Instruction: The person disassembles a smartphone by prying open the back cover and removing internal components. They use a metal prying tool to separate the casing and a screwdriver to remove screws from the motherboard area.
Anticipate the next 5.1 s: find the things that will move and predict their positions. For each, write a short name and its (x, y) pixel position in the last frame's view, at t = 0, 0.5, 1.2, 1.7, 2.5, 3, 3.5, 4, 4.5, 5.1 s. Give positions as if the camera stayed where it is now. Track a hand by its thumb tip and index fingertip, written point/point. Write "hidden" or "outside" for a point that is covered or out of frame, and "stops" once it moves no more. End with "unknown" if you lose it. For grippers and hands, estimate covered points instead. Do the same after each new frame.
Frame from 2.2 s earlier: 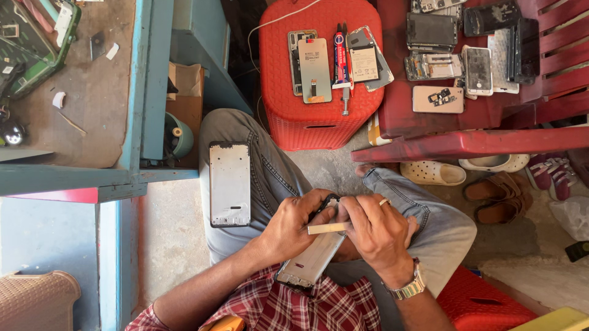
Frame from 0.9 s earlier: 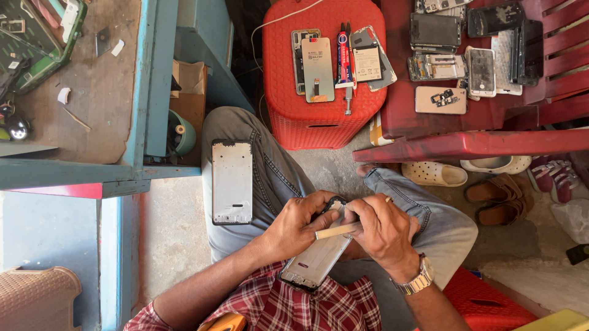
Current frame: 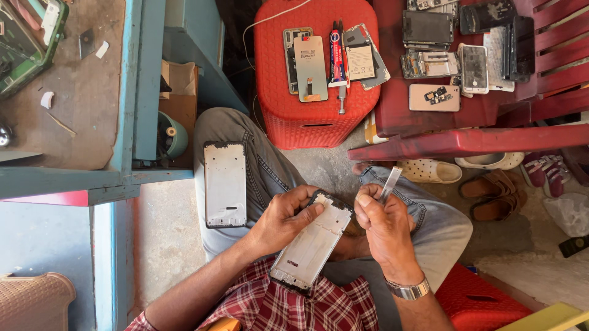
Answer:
flat metal prying tool: (387, 188) (374, 206) (360, 210) (360, 210) (365, 216) (349, 238) (342, 239) (341, 238) (349, 234) (391, 207)
left hand: (321, 208)/(323, 203) (324, 210)/(332, 192) (332, 214)/(339, 205) (333, 215)/(338, 206) (329, 214)/(332, 186) (328, 213)/(329, 190) stops
right hand: (363, 197)/(360, 199) (353, 205)/(357, 204) (344, 205)/(349, 203) (343, 205)/(348, 203) (348, 209)/(354, 208) (344, 215)/(355, 212) (342, 210)/(353, 211) (347, 205)/(354, 208) (346, 206)/(356, 207) (362, 205)/(361, 206)

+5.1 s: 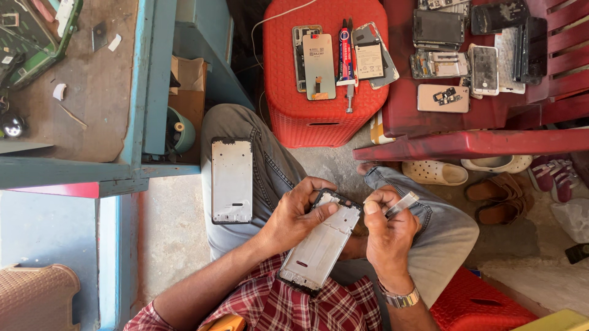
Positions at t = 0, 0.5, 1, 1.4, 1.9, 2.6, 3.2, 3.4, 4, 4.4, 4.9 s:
empty silver phone frame with black rim: (320, 243) (321, 242) (323, 242) (325, 237) (280, 216) (276, 223) stops
flat metal prying tool: (399, 207) (390, 212) (392, 218) (398, 218) (419, 223) (414, 220) stops
left hand: (335, 208)/(333, 190) (334, 206)/(336, 190) (332, 206)/(336, 194) (331, 206)/(335, 191) (297, 180)/(329, 173) (289, 190)/(311, 190) (288, 190)/(311, 188) (283, 188)/(311, 186) (277, 192)/(312, 194) (275, 192)/(312, 193) (280, 189)/(312, 191)
right hand: (369, 204)/(368, 204) (363, 203)/(368, 204) (365, 203)/(370, 204) (371, 205)/(374, 205) (385, 208)/(389, 208) stops

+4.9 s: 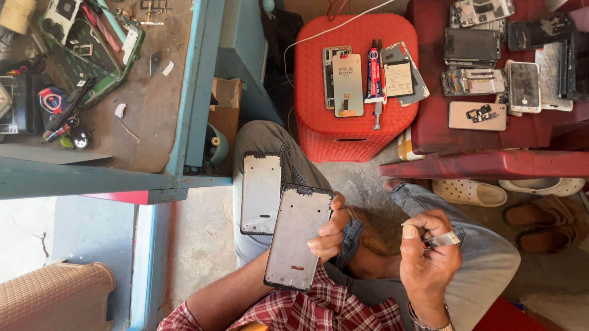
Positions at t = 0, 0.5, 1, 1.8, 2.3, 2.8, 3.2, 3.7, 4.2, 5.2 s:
empty silver phone frame with black rim: (298, 237) (298, 238) (300, 238) (332, 251) (340, 264) (342, 266) (349, 263) (345, 259) (338, 245) (343, 234)
flat metal prying tool: (440, 240) (440, 240) (440, 239) (436, 237) (427, 241) (423, 241) (428, 242) (434, 168) (403, 108) (405, 103)
left hand: (305, 205)/(336, 208) (303, 206)/(335, 209) (302, 209)/(338, 208) (330, 194)/(337, 205) (338, 207)/(336, 217) (338, 208)/(336, 219) (338, 210)/(339, 220) (336, 205)/(336, 215) (329, 197)/(329, 208) (332, 190)/(334, 201)
right hand: (406, 227)/(411, 225) (406, 226)/(410, 224) (406, 225)/(410, 223) (403, 224)/(406, 223) (399, 225)/(402, 225) (396, 225)/(400, 225) (398, 225)/(401, 226) (407, 170)/(403, 176) (391, 117)/(391, 121) (396, 110)/(395, 111)

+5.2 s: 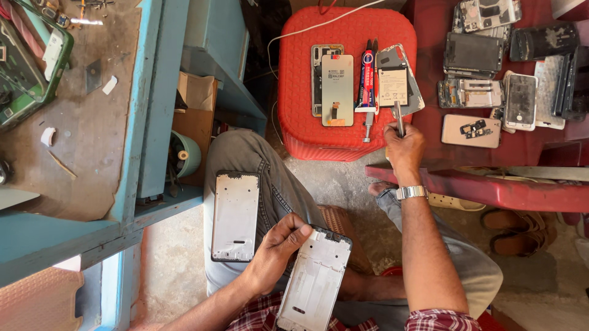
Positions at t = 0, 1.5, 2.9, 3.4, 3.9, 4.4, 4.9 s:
empty silver phone frame with black rim: (315, 279) outside outside outside outside (294, 286) (357, 147)
flat metal prying tool: (399, 120) outside (383, 316) (384, 325) outside (331, 273) (385, 147)
left hand: (307, 227)/(308, 238) (314, 273)/(311, 269) (314, 280)/(313, 278) (312, 278)/(312, 276) (313, 277)/(310, 274) (284, 238)/(283, 236) (235, 241)/(216, 221)
right hand: (388, 128)/(387, 128) (353, 300)/(358, 283) (364, 283)/(357, 275) (363, 288)/(359, 277) (366, 298)/(362, 286) (321, 270)/(317, 270) (377, 141)/(373, 157)

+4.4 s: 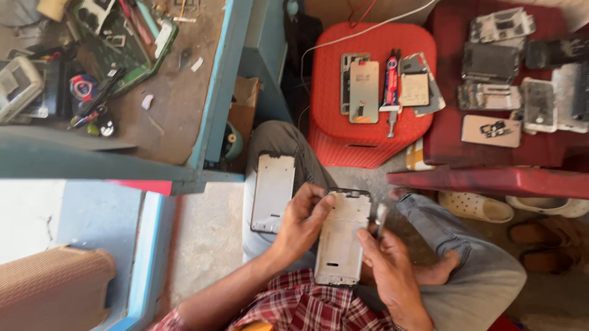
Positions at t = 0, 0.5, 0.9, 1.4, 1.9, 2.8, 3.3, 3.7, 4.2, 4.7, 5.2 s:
empty silver phone frame with black rim: (342, 237) (393, 127) (371, 153) (365, 104) stops
phone chassis with motherboard and orange flex cable: (272, 192) (285, 197) (282, 192) (283, 191) (292, 183) (300, 197) (303, 192) (311, 195) (332, 222) (337, 238) (337, 239)
flat metal prying tool: (379, 222) (422, 123) (391, 137) (380, 90) (381, 92) stops
small silver screwdriver: (391, 123) (391, 123) (391, 123) hidden hidden (396, 126) (394, 130) (406, 150) (378, 234) (377, 231) (373, 230)
left hand: (331, 199)/(328, 200) (283, 205)/(268, 184) (300, 211)/(265, 174) (296, 210)/(264, 166) (282, 199)/(297, 160) (299, 180)/(307, 172) (303, 177)/(307, 164) (305, 179)/(314, 169) (334, 205)/(345, 192) (343, 226)/(350, 205) (344, 229)/(351, 205)
right hand: (362, 234)/(357, 237) (409, 125)/(405, 141) (384, 149)/(383, 158) (374, 100)/(383, 99) (383, 108)/(387, 96) (388, 140)/(399, 130) (394, 136)/(399, 130) (406, 168)/(399, 158) (379, 238)/(374, 230) (365, 228)/(374, 220) (361, 227)/(370, 219)

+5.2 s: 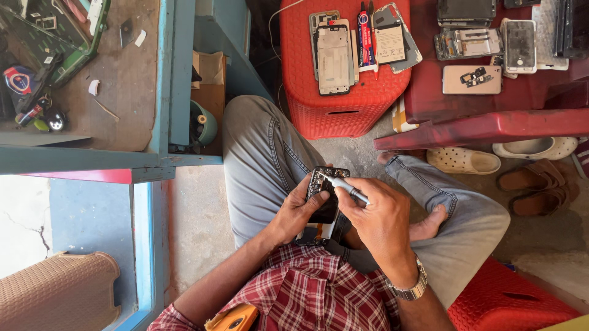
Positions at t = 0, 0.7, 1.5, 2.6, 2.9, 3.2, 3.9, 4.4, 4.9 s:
phone chassis with motherboard and orange flex cable: (322, 206) (321, 199) (320, 195) (324, 192) (324, 192) (320, 195) (309, 178) (306, 179) (312, 189)
small silver screwdriver: (346, 188) (346, 189) (338, 183) (345, 180) (346, 179) (361, 167) (380, 121) (391, 96) (358, 194)
left hand: (326, 194)/(331, 169) (327, 192)/(327, 164) (323, 188)/(325, 161) (326, 186)/(327, 158) (327, 185)/(328, 158) (325, 180)/(328, 155) (315, 157)/(323, 141) (310, 160)/(317, 144) (303, 200)/(311, 146)
right hand: (339, 188)/(348, 179) (340, 188)/(348, 187) (336, 180)/(337, 168) (332, 184)/(341, 162) (338, 183)/(338, 168) (352, 171)/(356, 159) (370, 83)/(372, 84) (386, 100)/(391, 80) (351, 195)/(354, 180)

